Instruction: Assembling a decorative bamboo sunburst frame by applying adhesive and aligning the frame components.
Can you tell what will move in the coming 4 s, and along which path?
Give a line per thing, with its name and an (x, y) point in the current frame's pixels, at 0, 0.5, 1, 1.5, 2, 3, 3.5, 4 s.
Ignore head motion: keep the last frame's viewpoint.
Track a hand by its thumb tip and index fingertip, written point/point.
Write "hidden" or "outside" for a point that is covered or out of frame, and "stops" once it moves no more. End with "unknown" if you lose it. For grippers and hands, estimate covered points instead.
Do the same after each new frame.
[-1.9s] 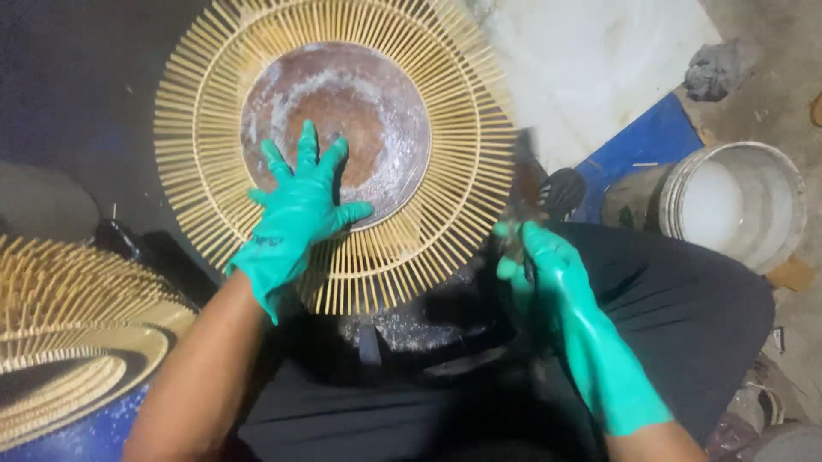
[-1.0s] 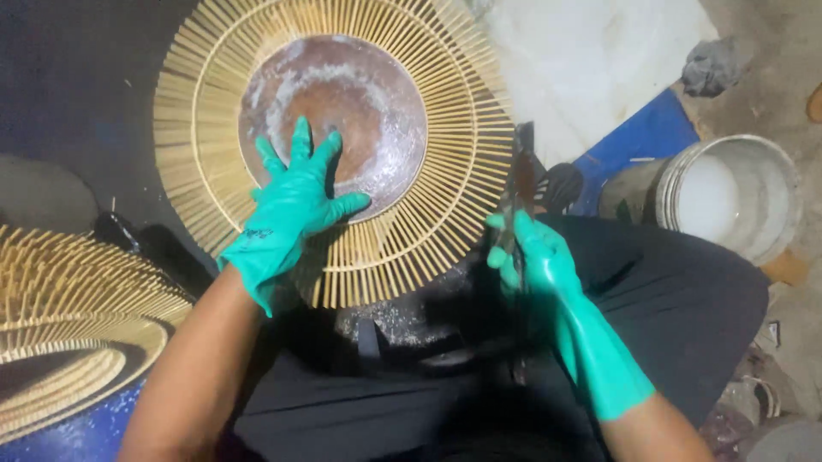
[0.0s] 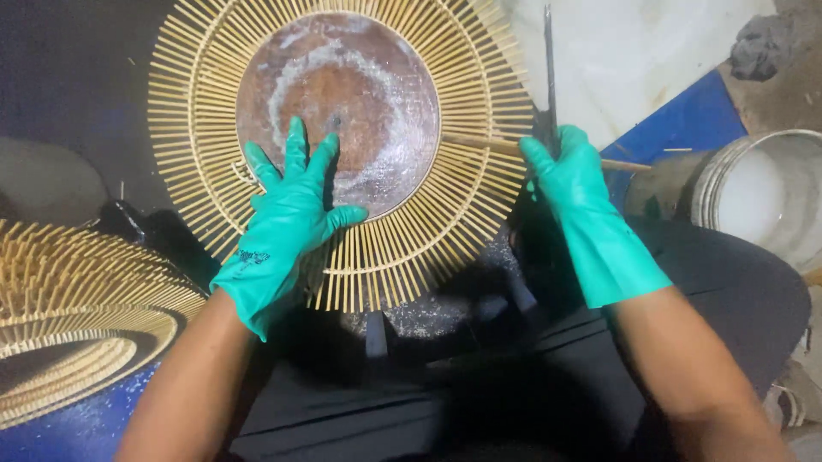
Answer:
long dark metal knife: (552, 122) (541, 267) (545, 272) (541, 145) (546, 148) (527, 109) (577, 122) (598, 214)
thin bamboo measuring stick: (545, 151) (530, 227) (529, 248) (534, 158) (540, 164) (535, 146) (542, 134) (524, 195)
left hand: (361, 226)/(333, 145) (360, 214)/(324, 140) (346, 221)/(326, 147) (352, 224)/(305, 142) (331, 227)/(295, 151) (337, 218)/(275, 144) (336, 213)/(283, 138) (346, 207)/(279, 141)
right hand: (524, 147)/(535, 147) (546, 217)/(521, 242) (540, 234)/(516, 257) (520, 150)/(533, 156) (519, 147)/(533, 146) (507, 140)/(520, 147) (543, 133)/(556, 136) (500, 199)/(496, 193)

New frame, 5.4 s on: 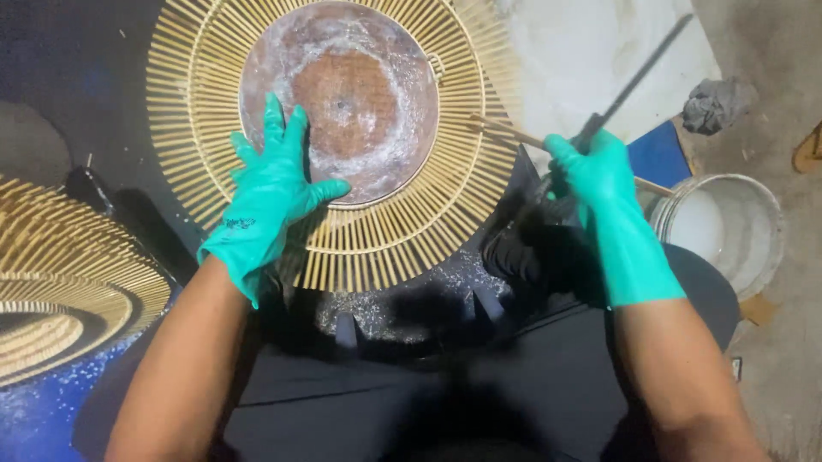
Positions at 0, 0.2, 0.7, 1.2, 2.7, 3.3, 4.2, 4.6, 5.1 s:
long dark metal knife: (593, 128) (554, 133) (632, 135) (619, 144) (506, 259) (514, 236) (537, 126) (559, 133) (529, 235)
thin bamboo measuring stick: (572, 155) (538, 157) (557, 155) (530, 156) (496, 253) (502, 237) (530, 145) (554, 147) (515, 215)
left hand: (343, 191)/(298, 109) (343, 194)/(300, 108) (336, 189)/(298, 104) (343, 186)/(301, 104) (350, 185)/(294, 114) (345, 191)/(302, 126) (354, 186)/(289, 110) (337, 187)/(293, 112) (367, 182)/(294, 140)
right hand: (550, 137)/(561, 143) (523, 147)/(529, 149) (541, 155)/(554, 155) (524, 156)/(537, 158) (513, 221)/(488, 224) (516, 216)/(489, 212) (506, 146)/(548, 95) (530, 140)/(576, 95) (538, 206)/(516, 201)

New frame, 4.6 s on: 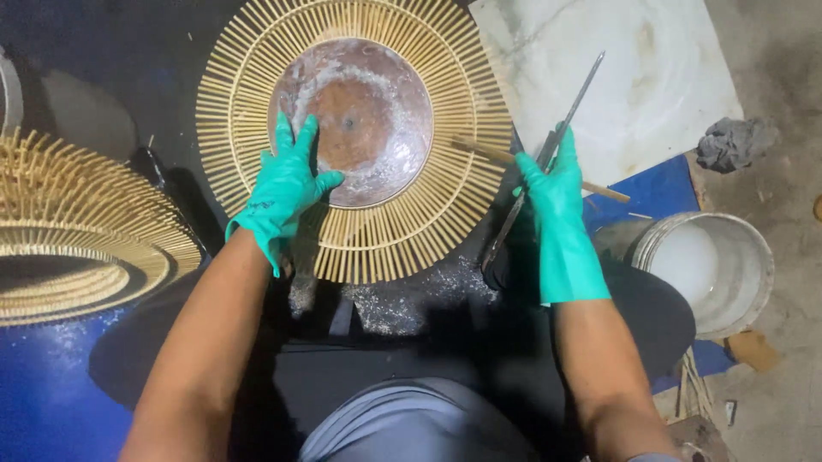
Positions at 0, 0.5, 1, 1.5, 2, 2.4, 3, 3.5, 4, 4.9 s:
bamboo sunburst frame with round wooden center: (352, 123) (338, 118) (347, 130) (361, 122) (366, 125) (352, 126) (357, 131) (355, 126) (355, 131) (349, 147)
long dark metal knife: (545, 157) (502, 244) (480, 262) (495, 248) (501, 254) (557, 160) (528, 165) (526, 156) (523, 165) (572, 260)
thin bamboo measuring stick: (539, 169) (490, 224) (461, 253) (487, 248) (484, 236) (546, 168) (522, 177) (522, 171) (518, 180) (494, 229)
left hand: (340, 186)/(309, 118) (366, 184)/(307, 142) (358, 187)/(307, 140) (370, 184)/(319, 134) (354, 193)/(323, 123) (361, 187)/(305, 126) (346, 197)/(311, 124) (359, 188)/(305, 117) (357, 191)/(309, 117) (361, 187)/(307, 124)
right hand: (517, 161)/(562, 124) (509, 216)/(493, 213) (471, 241)/(457, 238) (492, 224)/(478, 217) (502, 224)/(486, 216) (527, 162)/(567, 130) (507, 168)/(545, 134) (501, 164)/(529, 137) (501, 172)/(511, 161) (478, 232)/(477, 220)

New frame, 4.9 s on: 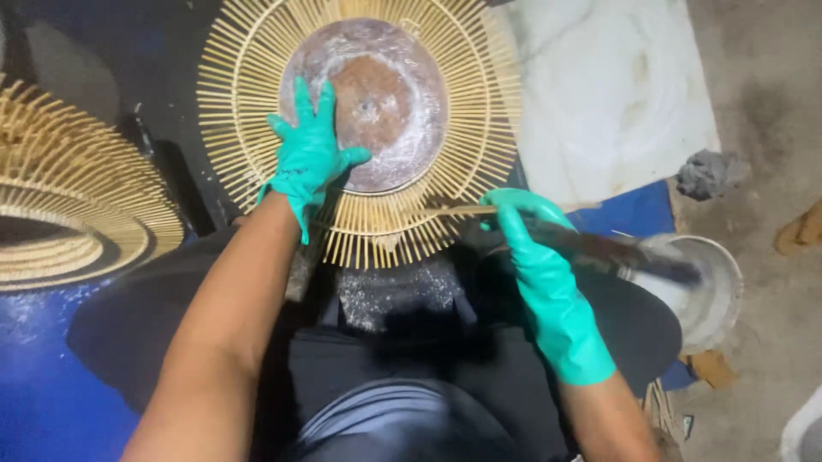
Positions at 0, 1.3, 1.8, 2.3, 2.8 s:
bamboo sunburst frame with round wooden center: (362, 107) (364, 96) (363, 92) (370, 87) (374, 99)
long dark metal knife: (584, 246) (568, 165) (559, 206) (567, 205) (593, 206)
thin bamboo measuring stick: (511, 208) (550, 175) (515, 185) (535, 191) (524, 177)
right hand: (496, 208)/(495, 197) (520, 166)/(532, 169) (498, 188)/(500, 183) (509, 192)/(509, 190) (532, 167)/(533, 163)

